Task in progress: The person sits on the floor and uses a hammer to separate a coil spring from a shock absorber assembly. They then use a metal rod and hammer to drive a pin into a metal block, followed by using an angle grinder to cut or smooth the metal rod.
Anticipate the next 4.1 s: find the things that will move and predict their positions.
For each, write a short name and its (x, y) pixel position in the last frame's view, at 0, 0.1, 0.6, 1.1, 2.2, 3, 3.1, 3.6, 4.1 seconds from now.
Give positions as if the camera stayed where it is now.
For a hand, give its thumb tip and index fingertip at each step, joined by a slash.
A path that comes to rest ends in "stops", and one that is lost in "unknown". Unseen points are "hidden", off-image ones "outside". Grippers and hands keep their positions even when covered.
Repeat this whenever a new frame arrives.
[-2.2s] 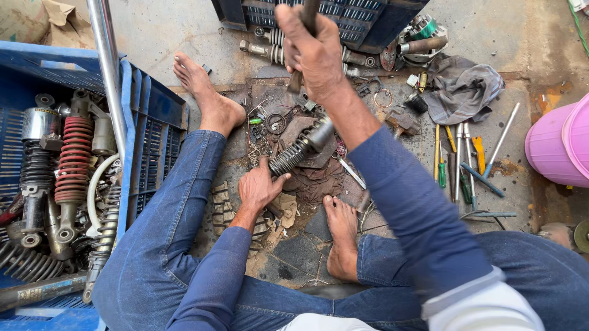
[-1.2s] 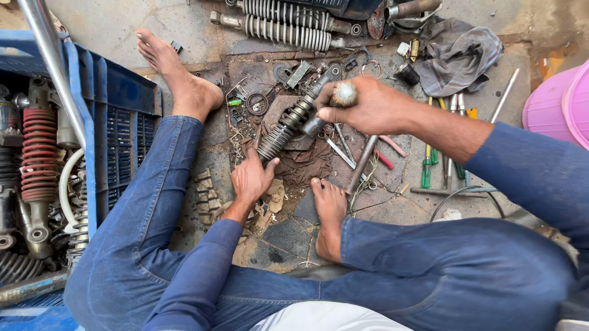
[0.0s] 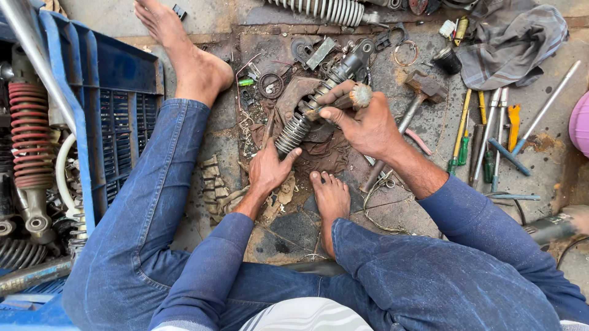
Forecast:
shock absorber with piston rod: (308, 112) (308, 113) (308, 114) (308, 114) (310, 113) (289, 127) stops
steel chisel with mushroomed head: (352, 98) (352, 99) (351, 106) (340, 120) (337, 100) (327, 98) (328, 88) (337, 91) (349, 105)
rusty hammer: (410, 113) (410, 113) (410, 113) (410, 113) (410, 113) (410, 113) (410, 113) (417, 113) (431, 107)
left hand: (300, 150)/(274, 145) (300, 150)/(274, 147) (301, 150)/(276, 146) (300, 151)/(276, 147) (301, 151)/(276, 146) (364, 98)/(356, 69) (364, 83)/(360, 77) (373, 85)/(354, 94) (379, 99)/(354, 109)
right hand: (323, 114)/(324, 104) (324, 114)/(326, 104) (324, 117)/(326, 107) (315, 131)/(319, 118) (314, 116)/(316, 107) (333, 117)/(329, 103) (348, 110)/(345, 95) (400, 124)/(419, 123) (422, 107)/(420, 109)

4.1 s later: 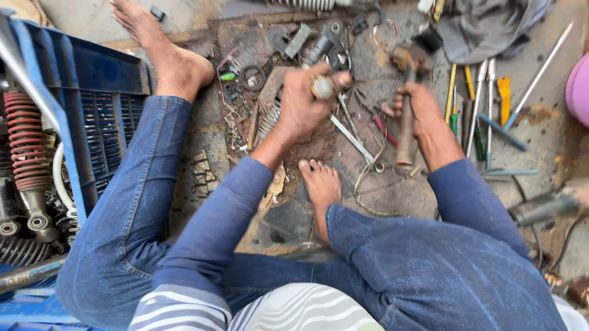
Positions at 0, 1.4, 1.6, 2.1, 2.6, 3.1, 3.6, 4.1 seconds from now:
steel chisel with mushroomed head: (321, 88) (302, 102) (310, 99) (312, 100) (304, 100) (299, 103) (312, 104) (301, 101)
rusty hammer: (409, 90) (371, 106) (424, 82) (421, 65) (407, 42) (363, 113) (406, 56) (394, 56)
left hand: (350, 80)/(327, 93) (329, 92)/(313, 91) (326, 90)/(314, 91) (329, 87)/(311, 89) (323, 96)/(309, 92) (324, 95)/(302, 96) (321, 101)/(312, 92) (313, 98)/(309, 87)
right hand: (400, 90)/(399, 93) (394, 119)/(389, 94) (443, 110)/(435, 91) (436, 105)/(434, 99) (427, 98)/(425, 80) (400, 128)/(403, 117) (444, 82)/(447, 78) (423, 93)/(425, 88)

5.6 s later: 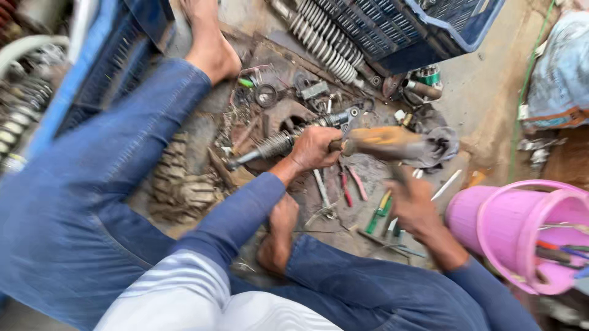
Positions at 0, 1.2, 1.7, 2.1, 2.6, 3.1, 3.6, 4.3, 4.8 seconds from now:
shock absorber with piston rod: (283, 142) (283, 142) (283, 142) (283, 142) (283, 142) (283, 142) (283, 142) (283, 142) (313, 143)
steel chisel with mushroomed head: (331, 144) (325, 135) (324, 138) (318, 132) (294, 107) (268, 124) (310, 157) (324, 192) (322, 208)
rusty hammer: (392, 156) (491, 189) (522, 195) (467, 129) (346, 149) (339, 160) (340, 156) (372, 174) (378, 182)
left hand: (335, 150)/(335, 142) (343, 137)/(330, 138) (331, 147)/(328, 140) (327, 141)/(322, 136) (318, 103)/(311, 115) (256, 71)/(258, 92) (343, 164)/(336, 161) (335, 230)/(338, 225) (273, 176)/(253, 154)
right hand: (397, 186)/(402, 167) (468, 201)/(451, 182) (444, 197)/(449, 183) (447, 176)/(438, 172) (354, 166)/(358, 176) (340, 174)/(351, 175) (343, 168)/(343, 177) (361, 182)/(364, 190) (370, 190)/(377, 195)

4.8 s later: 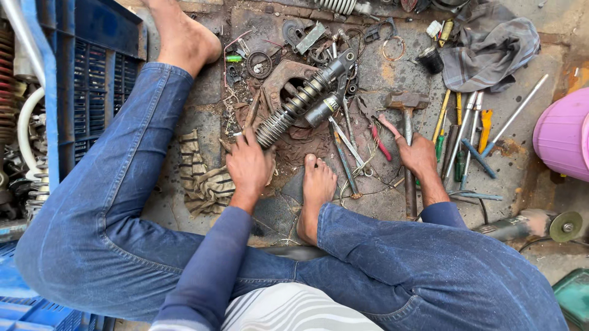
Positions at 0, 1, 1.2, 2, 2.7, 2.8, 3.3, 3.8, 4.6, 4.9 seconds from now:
shock absorber with piston rod: (293, 110) (291, 105) (292, 102) (282, 117) (276, 126) (281, 135) (272, 134) (280, 102) (318, 102) (314, 98)
rusty hammer: (408, 126) (406, 128) (405, 123) (321, 122) (323, 125) (334, 101) (330, 129) (389, 107) (417, 149) (414, 143)
left hand: (276, 149)/(251, 132) (288, 160)/(273, 158) (290, 158)/(278, 158) (270, 145)/(265, 139) (271, 139)/(267, 133) (271, 139)/(266, 134) (258, 140)/(254, 131) (252, 136)/(244, 129) (274, 126)/(248, 123) (275, 121)/(244, 124)
right hand: (398, 137)/(409, 141) (395, 139)/(407, 143) (394, 137)/(406, 140) (329, 148)/(344, 131) (353, 143)/(359, 138) (352, 134)/(361, 122) (344, 143)/(349, 138) (380, 149)/(375, 158) (391, 151)/(388, 158) (389, 154)/(397, 160)

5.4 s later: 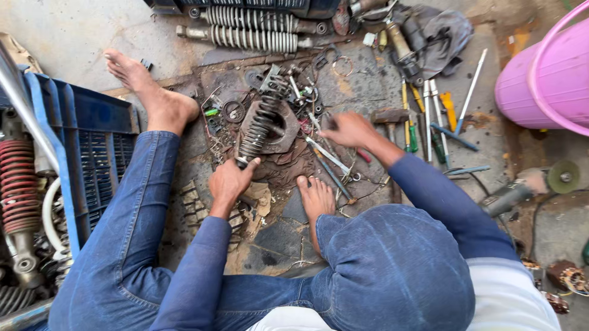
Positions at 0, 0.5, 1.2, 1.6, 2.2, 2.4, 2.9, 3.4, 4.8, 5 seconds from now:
shock absorber with piston rod: (257, 127) (266, 135) (260, 170) (258, 189) (254, 183) (256, 183) (240, 176) (228, 179) (221, 176) (244, 164)
steel coil spring: hidden hidden (304, 100) (347, 101) (318, 126) (313, 129) (309, 136) (322, 131) hidden hidden
left hand: (259, 159)/(236, 170) (273, 161)/(247, 168) (276, 186)/(263, 188) (277, 202)/(267, 210) (279, 187)/(276, 175) (278, 182)/(269, 167) (267, 178)/(264, 170) (256, 181)/(252, 171) (240, 178)/(239, 174) (257, 175)/(255, 166)
right hand: (320, 134)/(335, 130) (266, 113)/(269, 114) (306, 102)/(301, 106) (357, 93)/(346, 97) (325, 120)/(314, 125) (310, 134)/(306, 131) (296, 154)/(299, 133) (315, 142)/(316, 128) (313, 109)/(317, 93) (285, 140)/(286, 124)

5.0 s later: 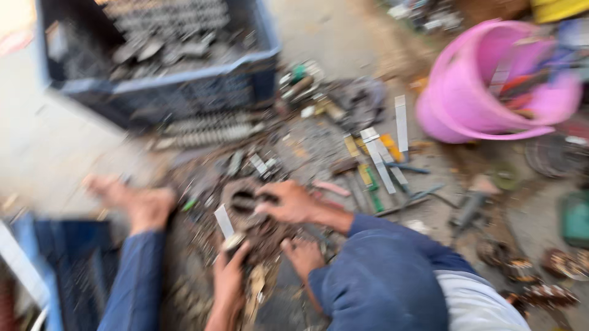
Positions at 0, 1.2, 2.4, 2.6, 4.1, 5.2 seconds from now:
shock absorber with piston rod: (232, 239) (252, 239) (239, 245) (240, 244) (234, 247) (180, 267)
damper body with gas reservoir: (337, 110) (337, 110) (350, 97) (352, 99) (340, 148) (340, 148)
small brass-coloured cylinder: (320, 110) (320, 110) (320, 110) (320, 110) (338, 101) (451, 244)
left hand: (246, 246)/(243, 238) (266, 246)/(259, 227) (252, 250)/(250, 250) (252, 249)/(250, 249) (246, 251)/(245, 252) (198, 272)/(195, 266)
right hand: (260, 207)/(259, 193) (257, 238)/(251, 229) (361, 117)/(374, 98) (364, 118)/(377, 101) (339, 115)/(341, 106) (426, 247)/(433, 238)

